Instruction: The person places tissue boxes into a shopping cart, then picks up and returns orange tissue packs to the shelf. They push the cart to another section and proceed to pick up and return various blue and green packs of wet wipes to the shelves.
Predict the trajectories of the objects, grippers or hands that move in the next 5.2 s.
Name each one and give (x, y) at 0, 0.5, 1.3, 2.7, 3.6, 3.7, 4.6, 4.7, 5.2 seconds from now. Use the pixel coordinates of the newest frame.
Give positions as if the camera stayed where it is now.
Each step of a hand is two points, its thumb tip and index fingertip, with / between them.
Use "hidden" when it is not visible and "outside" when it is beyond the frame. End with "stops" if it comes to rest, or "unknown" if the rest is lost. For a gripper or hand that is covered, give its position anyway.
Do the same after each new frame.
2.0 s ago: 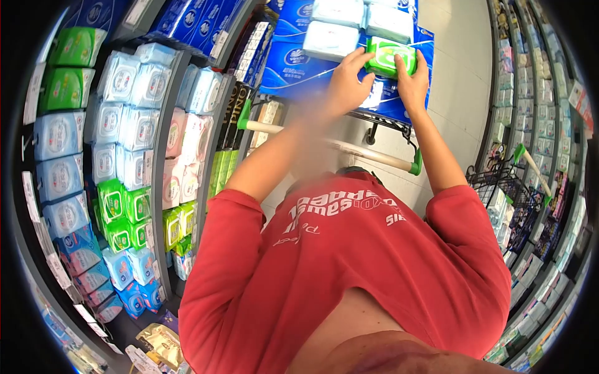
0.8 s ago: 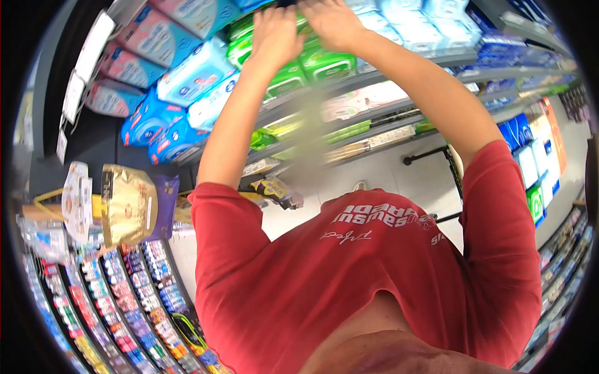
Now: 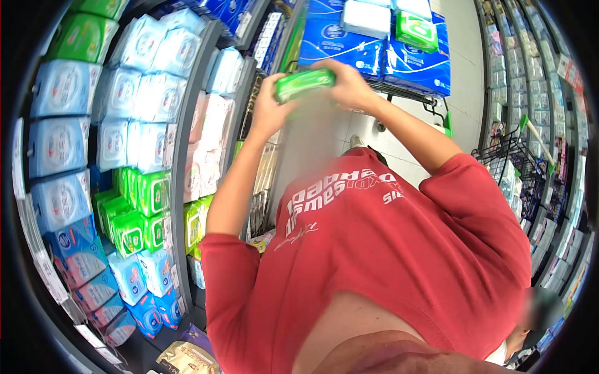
green wet wipes pack: (304, 84) (362, 47) stops
green wet wipes pack: hidden hidden hidden (151, 226) (424, 67) (421, 63) (416, 56) stops
left hand: (300, 100)/(284, 77) (346, 49)/(330, 44) (218, 125)/(207, 118) (162, 225)/(135, 230) (423, 59)/(407, 43) (418, 54)/(403, 37) (311, 78)/(309, 71) (275, 90)/(274, 84) (130, 165)/(125, 161)
right hand: (311, 97)/(313, 66) (372, 52)/(391, 39) (288, 82)/(282, 70) (165, 212)/(140, 213) (438, 63)/(440, 60) (433, 61)/(439, 58) (401, 67)/(404, 55) (378, 67)/(377, 58) (207, 104)/(197, 98)

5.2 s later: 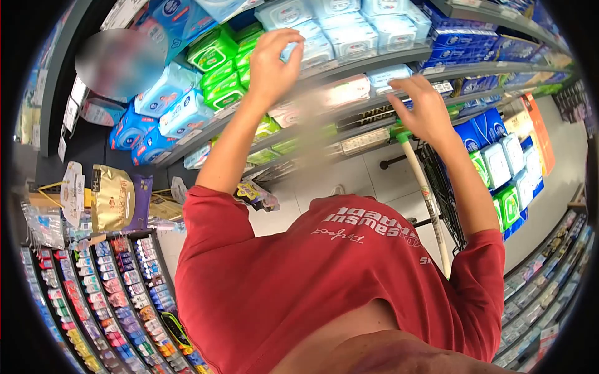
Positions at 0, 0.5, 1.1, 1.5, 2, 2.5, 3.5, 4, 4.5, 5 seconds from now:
pale blue wet wipes pack: hidden (280, 14) (275, 41) (418, 89) (495, 124) (493, 123) hidden hidden (493, 125) (493, 125)
pale blue wet wipes pack: hidden hidden hidden hidden hidden hidden hidden (324, 3) (365, 31) (509, 180)
left hand: (302, 46)/(302, 39) (277, 20)/(262, 2) (281, 52)/(262, 31) (407, 102)/(404, 75) (490, 122)/(484, 120) (484, 131)/(475, 110) (251, 57)/(247, 48) (326, 8)/outside (348, 44)/(338, 19) (490, 181)/(495, 160)
right hand: (395, 96)/(394, 84) (302, 16)/(296, 2) (294, 37)/(287, 25) (428, 104)/(429, 78) (495, 114)/(498, 107) (499, 117)/(503, 117) (323, 8)/outside outside (375, 35)/(370, 16) (505, 189)/(518, 168)

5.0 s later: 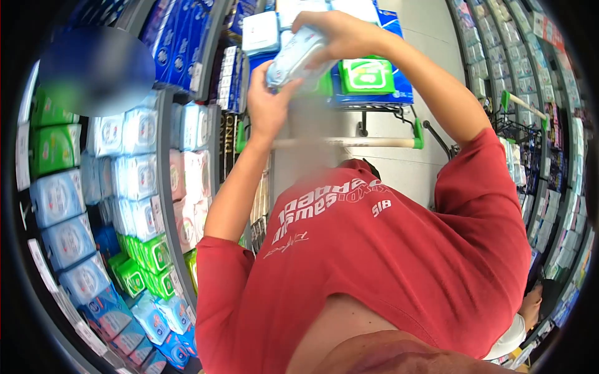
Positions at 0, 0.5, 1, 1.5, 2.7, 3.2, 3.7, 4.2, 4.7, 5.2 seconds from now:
pale blue wet wipes pack: (298, 59) (417, 37) (397, 21) (393, 24) stops
pale blue wet wipes pack: hidden hidden hidden hidden (110, 139) (139, 143) (248, 87) (256, 83) stops
left hand: (299, 80)/(278, 63) (420, 49)/(414, 46) (419, 46)/(395, 36) (408, 56)/(392, 38) (111, 149)/(98, 148) (149, 139)/(123, 142) (243, 96)/(234, 98) (254, 91)/(252, 90) (142, 125)/(127, 125) (103, 139)/(90, 139)
right hand: (314, 63)/(296, 31) (408, 28)/(405, 19) (386, 11)/(383, 7) (385, 3)/(385, 5) (112, 124)/(94, 122) (150, 119)/(126, 113) (245, 85)/(233, 61) (257, 76)/(253, 58) (161, 106)/(147, 97) (105, 119)/(92, 120)

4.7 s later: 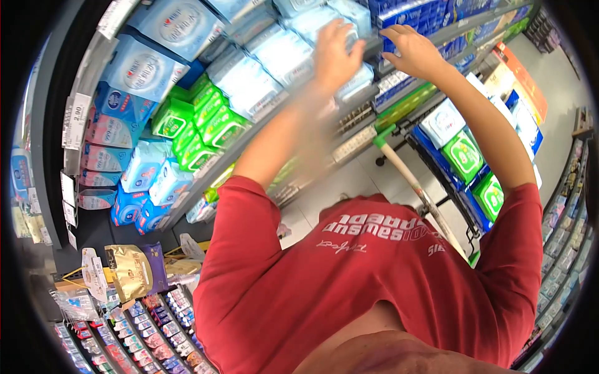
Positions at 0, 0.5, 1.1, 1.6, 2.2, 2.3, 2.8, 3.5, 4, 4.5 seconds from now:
pale blue wet wipes pack: hidden (302, 3) (314, 10) (492, 149) (509, 241) (510, 232) (509, 221) stops
left hand: (363, 43)/(351, 28) (299, 4)/outside (307, 25)/(306, 3) (476, 155)/(482, 131) (502, 240)/(497, 241) (503, 231)/(496, 232) (502, 225)/(490, 226) (489, 238)/(484, 238) (367, 143)/(365, 136) (172, 130)/(158, 121)
right hand: (387, 53)/(384, 33) outside (334, 8)/outside (495, 167)/(507, 141) (509, 240)/(518, 221) (510, 227)/(518, 206) (511, 218)/(521, 212) (514, 221)/(515, 223) (511, 188)/(510, 186) (256, 108)/(254, 96)

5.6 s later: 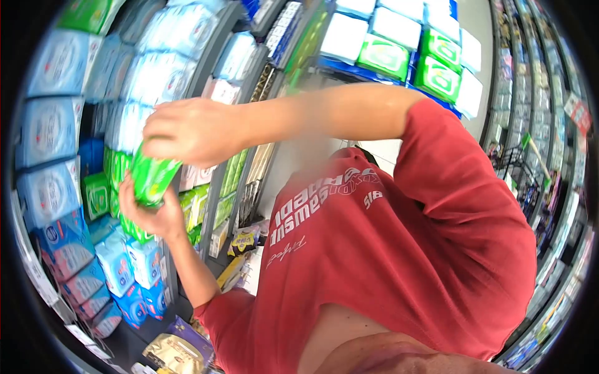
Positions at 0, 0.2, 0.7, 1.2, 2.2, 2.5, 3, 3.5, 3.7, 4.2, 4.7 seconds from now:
green wet wipes pack: (154, 173) (293, 90) (428, 42) (429, 33) hidden hidden hidden (425, 32) stops
green wet wipes pack: hidden hidden hidden hidden hidden (107, 187) (111, 188) (138, 157) (256, 91) (411, 67) (409, 58)
left hand: (159, 175)/(131, 179) (276, 109)/(257, 82) (421, 32)/(400, 15) (414, 24)/(399, 17) (107, 203)/(96, 203) (105, 200)/(106, 200) (107, 203)/(100, 202) (144, 165)/(119, 162) (251, 108)/(236, 81) (420, 67)/(404, 56) (410, 53)/(398, 47)
right hand: (176, 156)/(156, 152) (304, 103)/(304, 68) (438, 44)/(442, 36) (437, 31)/(447, 29) (136, 165)/(121, 163) (109, 190)/(106, 178) (111, 184)/(104, 177) (161, 143)/(132, 146) (282, 98)/(270, 73) (430, 73)/(437, 64) (429, 61)/(437, 62)

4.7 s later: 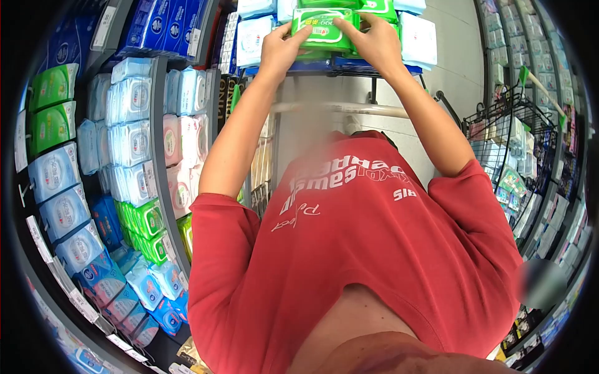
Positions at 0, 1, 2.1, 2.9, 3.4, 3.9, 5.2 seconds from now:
shopping cart with green-tipped handle: (332, 49) (332, 49) (327, 47) (321, 41) (320, 57) (320, 99) (328, 163)
left hand: (311, 28)/(305, 26) (285, 47)/(280, 42) (268, 178)/(270, 185) (262, 126)/(258, 104) (252, 137)/(248, 119) (253, 159)/(249, 144) (273, 229)/(253, 217)
right hand: (335, 26)/(356, 20) (373, 6)/(388, 4) (343, 114)/(366, 110) (337, 114)/(364, 114) (337, 125)/(361, 124) (330, 161)/(352, 160) (331, 225)/(348, 219)

